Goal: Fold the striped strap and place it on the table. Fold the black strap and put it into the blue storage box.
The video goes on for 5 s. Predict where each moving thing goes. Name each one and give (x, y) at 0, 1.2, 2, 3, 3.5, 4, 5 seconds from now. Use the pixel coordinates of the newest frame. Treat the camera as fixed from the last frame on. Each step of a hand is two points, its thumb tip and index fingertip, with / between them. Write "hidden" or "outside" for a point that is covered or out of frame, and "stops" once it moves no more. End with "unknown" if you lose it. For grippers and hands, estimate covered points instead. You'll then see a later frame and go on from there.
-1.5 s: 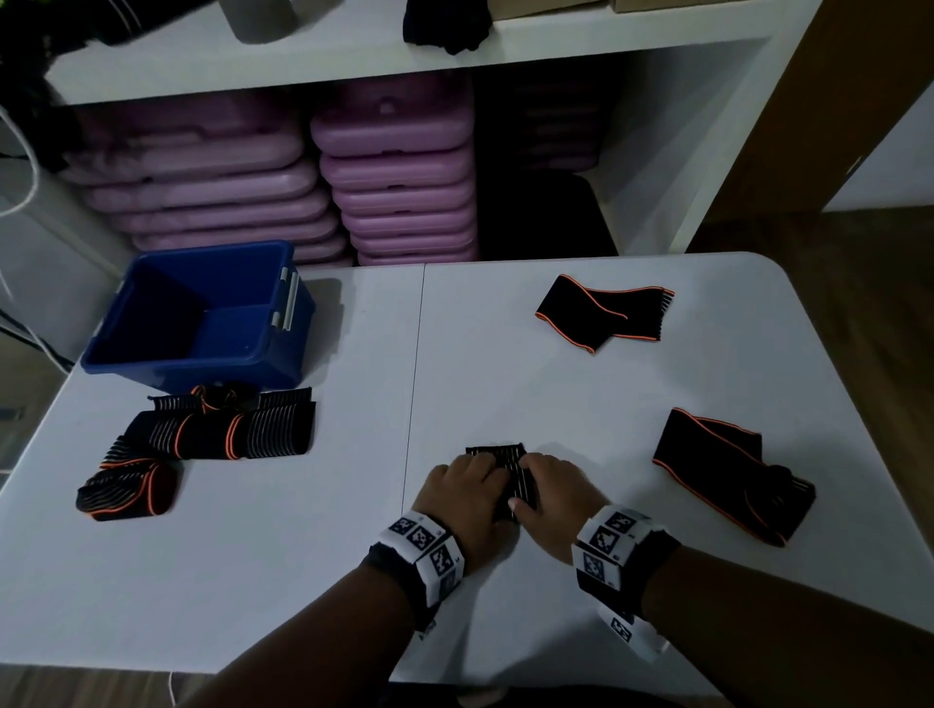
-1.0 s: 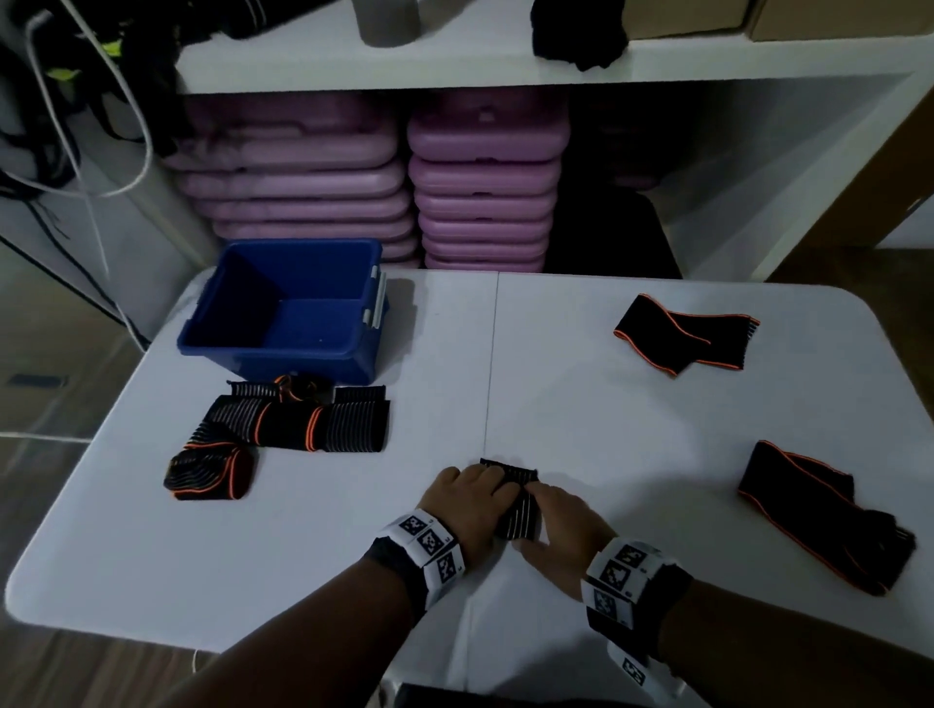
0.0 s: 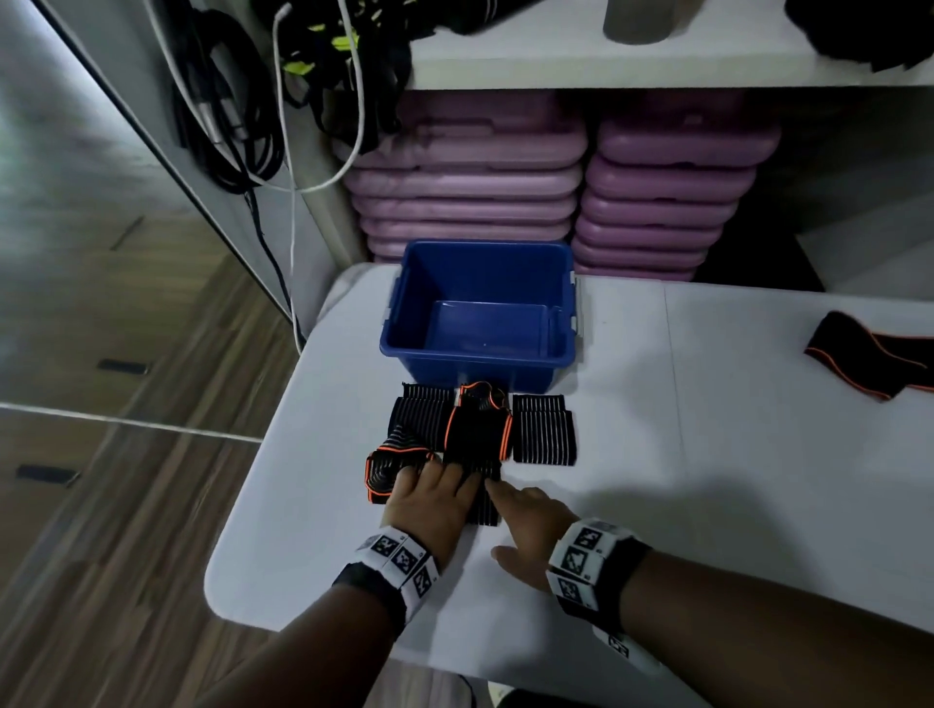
black strap with orange edges: outside outside outside outside (931, 452) (881, 469) outside
black strap with orange edges: (873, 358) (873, 358) (873, 358) (873, 358) (873, 358) (917, 348) outside
left hand: (449, 539)/(469, 487) outside outside outside (838, 396)/(851, 386) (792, 427)/(812, 338) outside
right hand: (493, 544)/(488, 472) outside outside outside (912, 396)/(902, 365) (907, 377)/(889, 361) outside

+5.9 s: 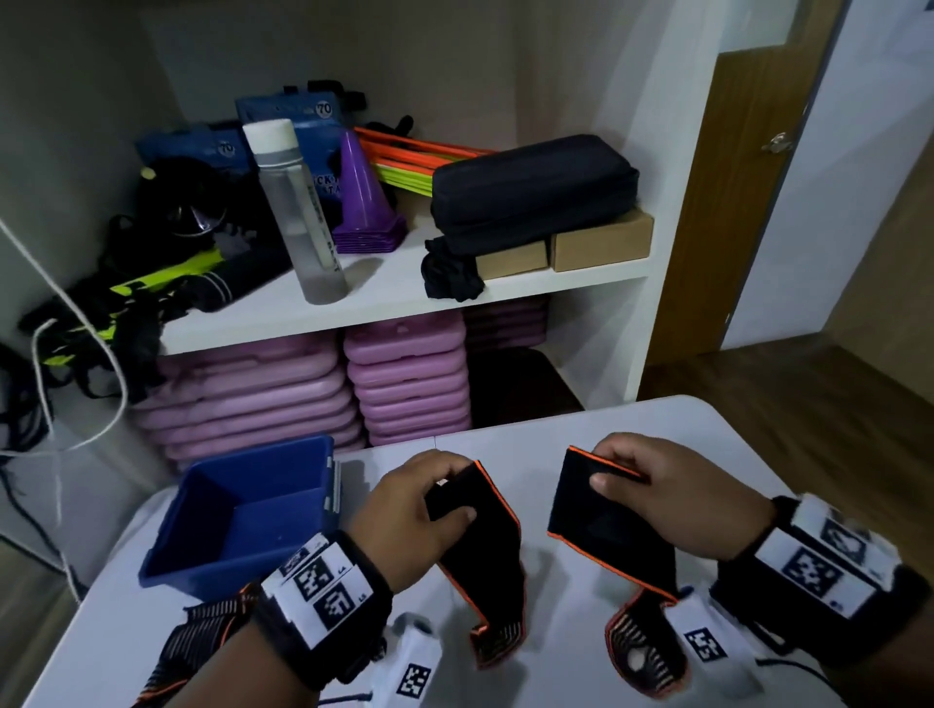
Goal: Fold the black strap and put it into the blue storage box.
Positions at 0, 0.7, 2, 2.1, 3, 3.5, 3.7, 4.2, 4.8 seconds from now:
black strap with orange edges: (486, 555) (425, 586) (357, 563) (370, 557) (550, 535) (571, 595) (554, 598) (521, 572) (520, 568)
black strap with orange edges: (620, 543) (438, 587) (371, 562) (383, 556) (550, 535) (571, 595) (554, 597) (521, 572) (520, 568)
left hand: (470, 507)/(485, 478) (427, 541)/(423, 528) (377, 488)/(352, 431) (391, 501)/(374, 444) (463, 592)/(456, 579) (459, 572)/(464, 563) (448, 553)/(450, 547) (463, 471)/(470, 457) (598, 671)/(585, 659)
right hand: (590, 475)/(590, 483) (458, 470)/(437, 467) (386, 423)/(387, 427) (395, 421)/(396, 425) (643, 460)/(653, 479) (665, 571)/(672, 559) (659, 607)/(655, 597) (617, 654)/(595, 632) (624, 662)/(618, 668)

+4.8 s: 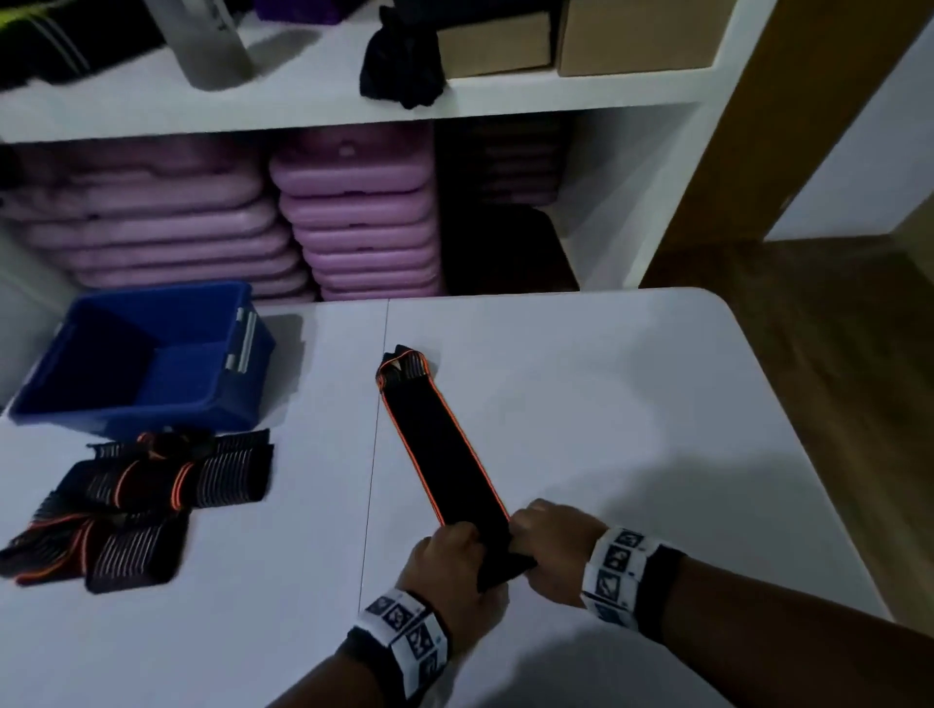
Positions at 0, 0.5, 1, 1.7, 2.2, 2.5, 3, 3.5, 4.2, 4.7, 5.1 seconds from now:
black strap with orange edges: (445, 460) (444, 470) (444, 471) (461, 496) (465, 504) (464, 501) (453, 480) (449, 470) (467, 503) (478, 509) (468, 511)
black strap with orange edges: (445, 460) (444, 470) (444, 471) (461, 496) (465, 504) (464, 501) (453, 480) (449, 470) (467, 503) (478, 509) (468, 511)
left hand: (499, 580)/(495, 557) (480, 578)/(483, 544) (488, 596)/(481, 596) (488, 606)/(482, 574) (472, 559)/(473, 541) (494, 610)/(477, 587) (470, 540)/(472, 520) (455, 503)/(456, 490) (483, 572)/(475, 541) (458, 507)/(455, 492) (462, 542)/(460, 515)
right hand: (537, 566)/(531, 567) (499, 552)/(493, 537) (495, 548)/(504, 542) (508, 598)/(502, 581) (506, 571)/(499, 532) (511, 598)/(497, 549) (490, 534)/(484, 517) (475, 494)/(485, 475) (501, 563)/(503, 544) (492, 521)/(508, 515) (476, 532)/(487, 512)

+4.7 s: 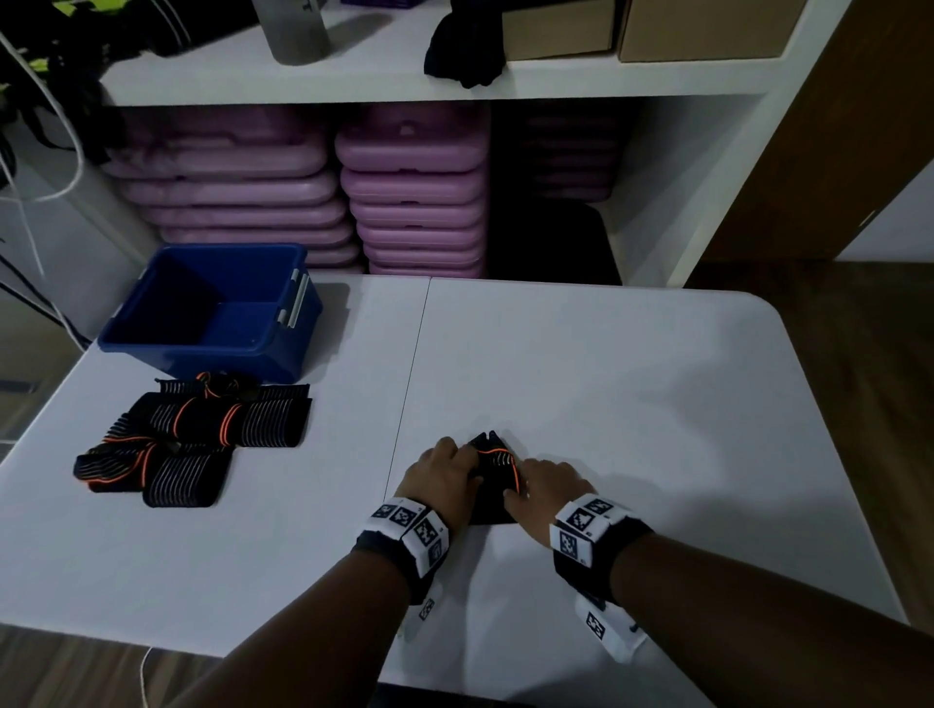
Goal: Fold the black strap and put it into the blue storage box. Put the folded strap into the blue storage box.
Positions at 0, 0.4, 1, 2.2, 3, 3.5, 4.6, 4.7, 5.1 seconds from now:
black strap with orange edges: (493, 479) (483, 479) (303, 467) (131, 297) (176, 334) (194, 347) (194, 337) stops
black strap with orange edges: (493, 479) (483, 479) (303, 467) (131, 297) (176, 334) (194, 347) (194, 337) stops
left hand: (474, 473)/(473, 460) (474, 506)/(475, 481) (289, 502)/(297, 473) (111, 320)/(97, 294) (142, 339)/(110, 300) (145, 340)/(114, 303) (159, 349)/(135, 315) (160, 346)/(133, 314) (150, 345)/(121, 310)
right hand: (505, 490)/(522, 490) (488, 498)/(502, 483) (305, 492)/(321, 458) (117, 302)/(148, 277) (169, 337)/(198, 326) (196, 345)/(220, 334) (265, 420)/(308, 393) (251, 428)/(297, 392) (245, 440)/(298, 413)

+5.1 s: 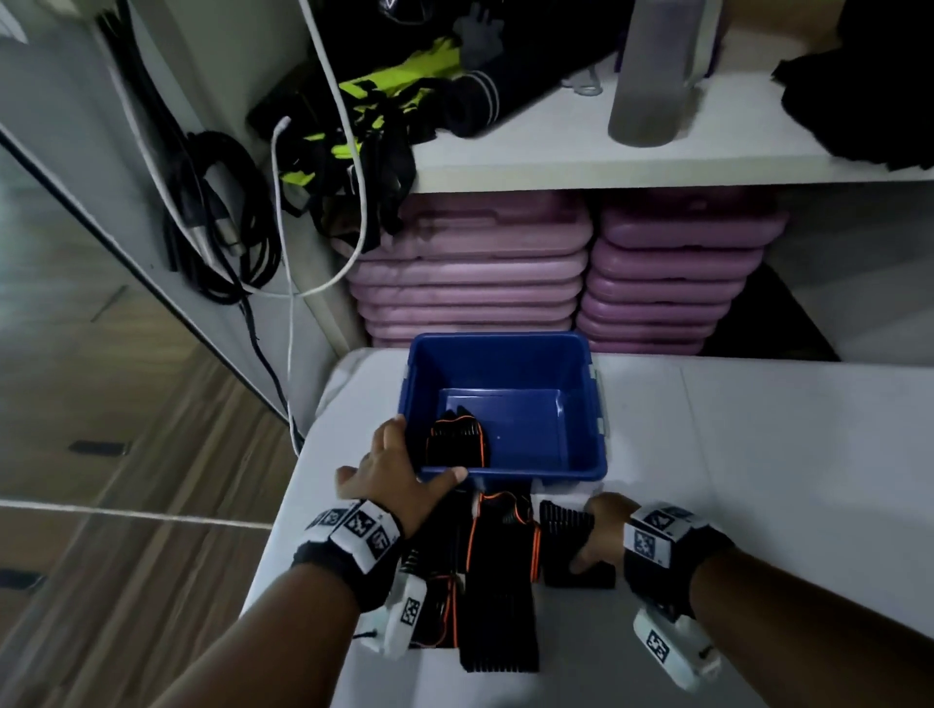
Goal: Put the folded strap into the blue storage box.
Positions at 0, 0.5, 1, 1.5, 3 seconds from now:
folded grey-striped strap: (574, 546) (572, 422) (448, 388) (442, 389) (465, 393)
left hand: (461, 467)/(401, 417) (475, 461)/(405, 388) (474, 457)/(402, 388) (471, 458)/(399, 388) (477, 468)/(410, 391)
right hand: (566, 579)/(581, 530) (560, 437)/(555, 404) (454, 362)/(452, 361) (465, 385)/(460, 382) (486, 573)/(498, 527)

